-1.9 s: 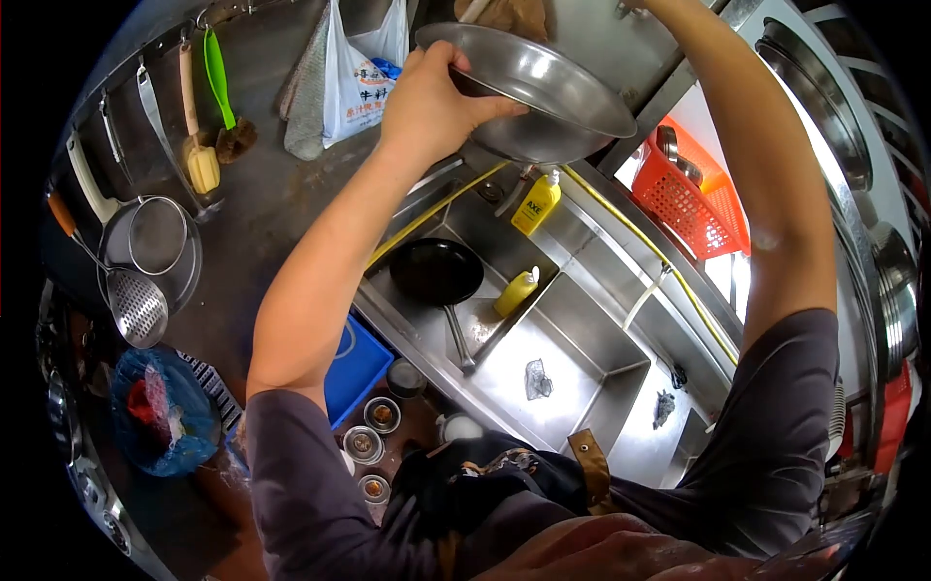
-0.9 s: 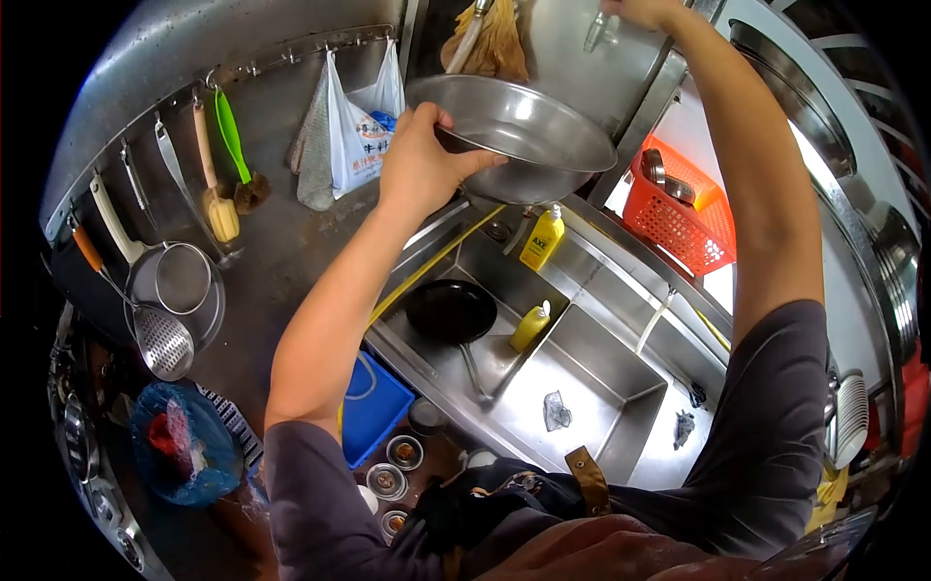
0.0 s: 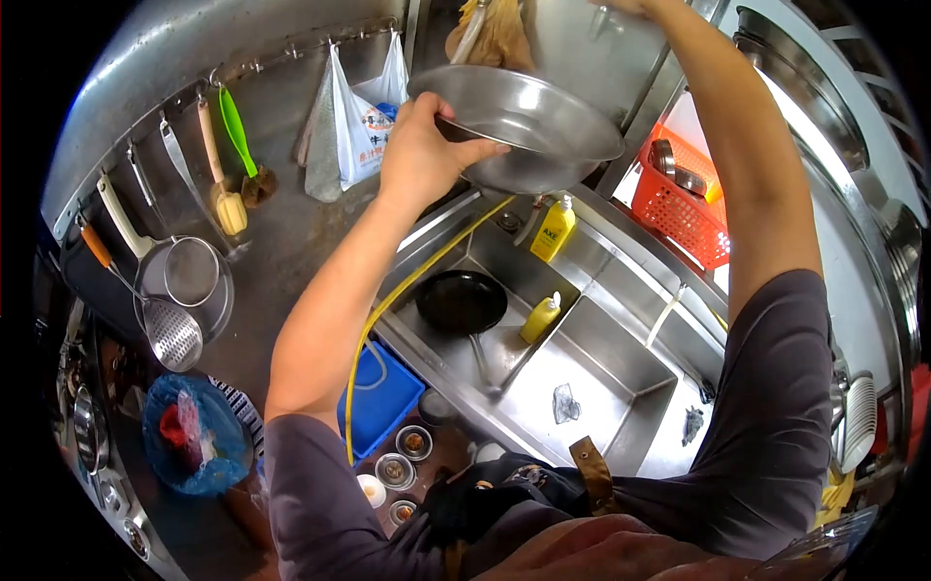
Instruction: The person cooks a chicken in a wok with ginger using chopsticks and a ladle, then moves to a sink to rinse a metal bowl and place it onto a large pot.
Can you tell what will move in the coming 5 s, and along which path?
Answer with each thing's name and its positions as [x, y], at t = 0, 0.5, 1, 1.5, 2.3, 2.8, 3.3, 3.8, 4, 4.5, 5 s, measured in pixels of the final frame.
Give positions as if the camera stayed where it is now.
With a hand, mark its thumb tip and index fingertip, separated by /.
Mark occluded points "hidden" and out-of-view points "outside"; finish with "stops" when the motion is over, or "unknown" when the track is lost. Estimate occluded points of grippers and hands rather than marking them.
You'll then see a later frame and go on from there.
stainless steel bowl: [519, 128] [518, 127] [518, 127] [521, 129] [513, 126] [501, 126] [486, 128] stops
right hand: [589, 0]/outside [606, 3]/[612, 3] [597, 2]/[612, 2] [599, 3]/[620, 8] outside [604, 4]/outside outside outside outside [595, 3]/outside [599, 3]/outside

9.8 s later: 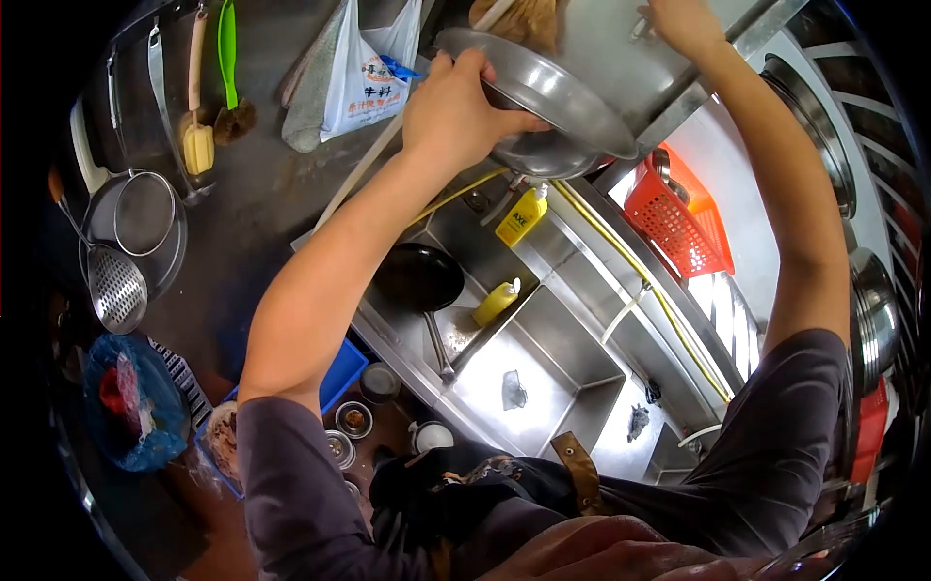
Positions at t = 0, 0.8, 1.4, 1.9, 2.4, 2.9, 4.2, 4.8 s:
right hand: [651, 13]/[660, 5] [648, 14]/[657, 8] [644, 14]/[654, 6] outside [646, 11]/[650, 14] outside [673, 27]/[656, 12] [658, 148]/[653, 165]

